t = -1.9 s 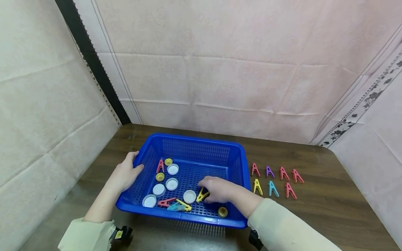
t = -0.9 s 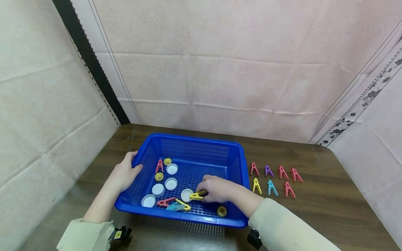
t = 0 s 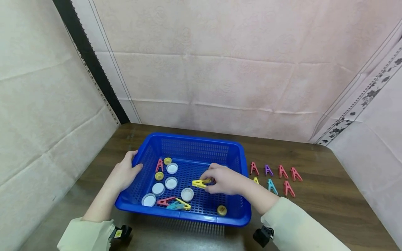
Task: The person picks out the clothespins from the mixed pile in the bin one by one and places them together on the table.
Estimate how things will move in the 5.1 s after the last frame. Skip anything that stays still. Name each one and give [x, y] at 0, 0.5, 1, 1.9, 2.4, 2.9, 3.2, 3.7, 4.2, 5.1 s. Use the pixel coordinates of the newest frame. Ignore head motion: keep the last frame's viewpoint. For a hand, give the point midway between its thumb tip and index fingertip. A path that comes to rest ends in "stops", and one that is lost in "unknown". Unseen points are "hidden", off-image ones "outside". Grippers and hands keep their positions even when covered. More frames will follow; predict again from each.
yellow clothespin: [200, 184] [216, 171] [240, 164] [287, 165] [306, 175] [307, 185] [306, 187] [303, 191] stops
right hand: [202, 186] [216, 175] [240, 166] [285, 168] [303, 177] [304, 187] [304, 190] [300, 193] [306, 185] [276, 160]

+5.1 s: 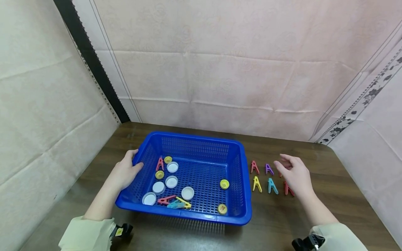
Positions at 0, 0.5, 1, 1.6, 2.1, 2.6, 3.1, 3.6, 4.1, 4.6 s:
right hand: [276, 158] [255, 150] [233, 153] [211, 163] [194, 173] [184, 179] [179, 188] [179, 194] [179, 200] [181, 207]

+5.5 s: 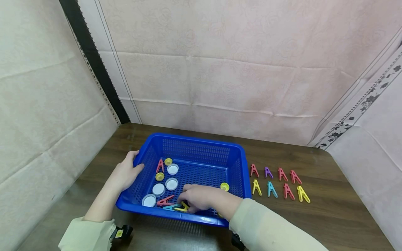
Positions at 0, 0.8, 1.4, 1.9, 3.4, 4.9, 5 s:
light blue clothespin: [171, 208] [171, 208] [172, 208] [171, 208] [208, 182] [262, 187] [262, 190]
yellow clothespin: [183, 207] [183, 208] [189, 209] [195, 210] stops
right hand: [181, 209] [180, 210] [177, 209] [175, 209] [211, 184] [264, 196] [263, 198]

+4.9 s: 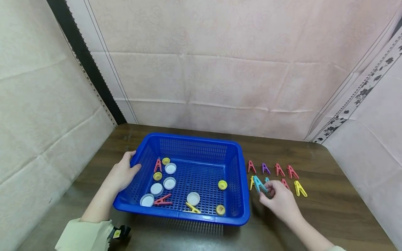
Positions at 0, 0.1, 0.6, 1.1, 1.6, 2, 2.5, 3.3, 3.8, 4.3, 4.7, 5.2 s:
light blue clothespin: [259, 183] [259, 186] [257, 194] [256, 200] stops
right hand: [262, 192] [261, 194] [259, 202] [257, 206] [259, 184] [238, 168] [209, 175] [185, 195] [184, 205] [184, 208] [182, 210] [180, 207]

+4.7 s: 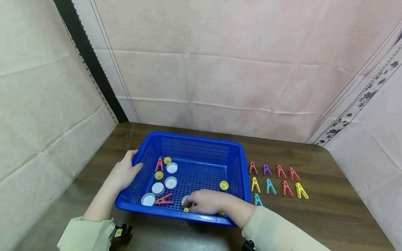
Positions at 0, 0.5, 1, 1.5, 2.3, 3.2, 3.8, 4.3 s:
yellow clothespin: [187, 209] [196, 211] [198, 207] [203, 198] [230, 182] [271, 185] [277, 205] [277, 206]
right hand: [184, 210] [182, 207] [183, 203] [197, 189] [234, 179] [273, 193] [277, 212] [277, 213]

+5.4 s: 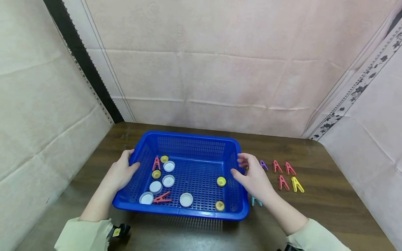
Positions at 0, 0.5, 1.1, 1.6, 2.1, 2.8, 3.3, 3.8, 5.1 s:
right hand: [234, 164] [209, 163] [180, 169] [173, 178] [167, 191] [169, 202] [171, 201] [171, 206] [171, 198]

